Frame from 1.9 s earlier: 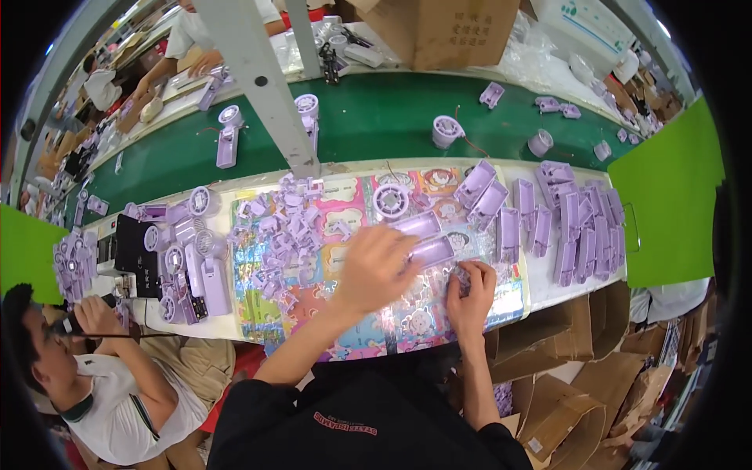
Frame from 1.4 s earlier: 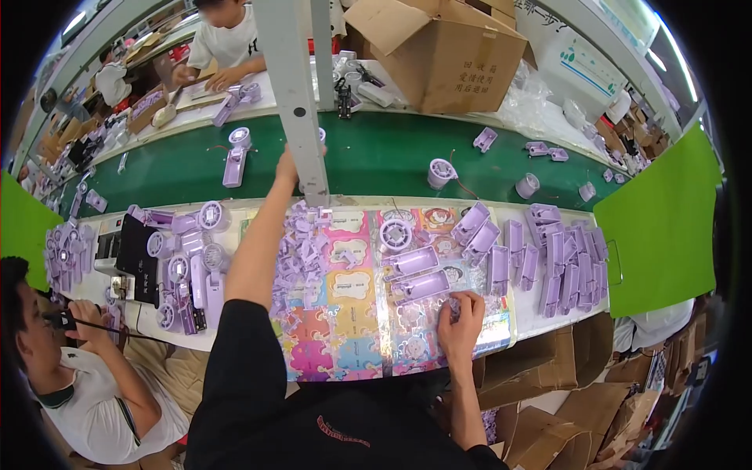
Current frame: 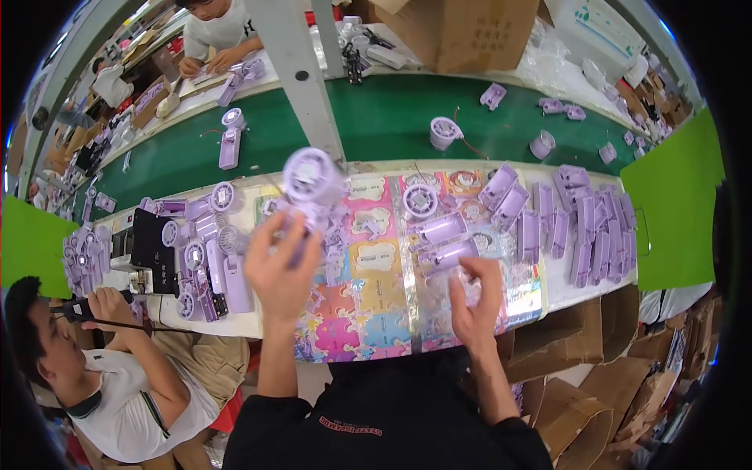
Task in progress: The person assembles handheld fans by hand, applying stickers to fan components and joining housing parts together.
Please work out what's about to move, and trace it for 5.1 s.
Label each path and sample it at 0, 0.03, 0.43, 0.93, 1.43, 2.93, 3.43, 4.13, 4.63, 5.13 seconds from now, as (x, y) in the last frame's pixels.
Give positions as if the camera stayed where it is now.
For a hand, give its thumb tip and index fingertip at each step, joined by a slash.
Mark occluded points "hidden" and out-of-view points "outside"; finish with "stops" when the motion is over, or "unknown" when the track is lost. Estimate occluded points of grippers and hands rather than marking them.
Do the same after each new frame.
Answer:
purple fan with head and open handle: (305, 206) (324, 216) (423, 289) (443, 281) (440, 281) (448, 267) (268, 198) (280, 128) (270, 136) (270, 136)
round purple fan head with wires: (443, 132) (443, 132) (443, 132) (443, 132) (443, 132) (443, 132) (443, 132) (443, 132) (443, 132) (430, 179)
left hand: (307, 230)/(291, 209) (321, 244)/(308, 222) (407, 310)/(414, 279) (424, 313)/(429, 257) (425, 312)/(423, 264) (445, 292)/(437, 253) (268, 209)/(251, 197) (282, 124)/(278, 127) (231, 115)/(224, 115) (367, 140)/(371, 117)
right hand: (453, 281)/(462, 262) (445, 280)/(455, 253) (424, 302)/(435, 241) (444, 290)/(460, 235) (441, 290)/(462, 229) (476, 241)/(462, 214) (488, 259)/(496, 250) (481, 266)/(491, 260) (482, 265)/(490, 260) (456, 270)/(469, 245)

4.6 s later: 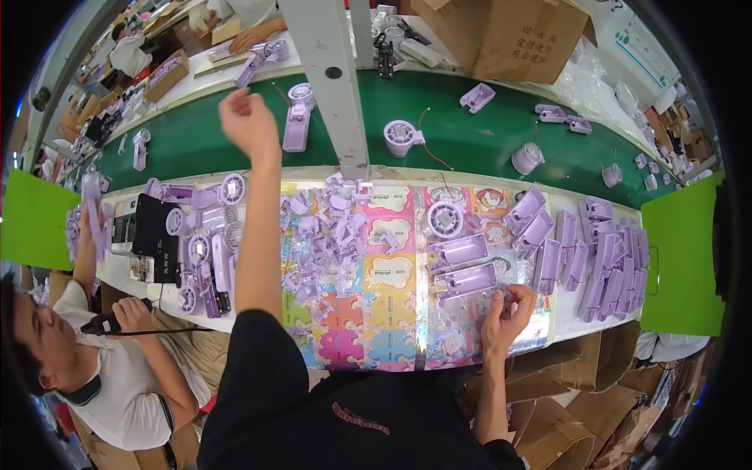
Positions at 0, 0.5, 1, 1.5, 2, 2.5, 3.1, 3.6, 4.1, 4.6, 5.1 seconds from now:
round purple fan head with wires: (401, 137) (409, 179) (421, 253) (417, 327) (413, 337) (400, 348) (473, 335) (520, 338) (502, 337) (499, 311) (482, 314)
purple handle shell: (466, 280) (466, 280) (466, 280) (466, 280) (466, 280) (466, 280) (466, 280) (473, 294) (445, 320) (446, 308) (439, 314)
small purple hinge piece: hidden (479, 298) (500, 303) (442, 313) (431, 319) (419, 339) (480, 336) (522, 330) (489, 328) (476, 309) (455, 311)
left hand: (255, 96)/(248, 95) (399, 141)/(407, 117) (424, 254)/(432, 229) (424, 331)/(427, 309) (421, 339)/(416, 325) (408, 338)/(406, 333) (450, 360)/(457, 285) (447, 309)/(451, 302) (433, 323)/(454, 316) (434, 322)/(444, 276) (432, 333)/(450, 297)
right hand: (498, 292)/(507, 288) (472, 292)/(490, 269) (494, 301)/(506, 286) (447, 321)/(453, 306) (431, 328)/(435, 313) (417, 345)/(421, 329) (445, 357)/(479, 310) (501, 340)/(525, 322) (482, 343)/(516, 314) (489, 320)/(512, 286) (479, 333)/(488, 289)

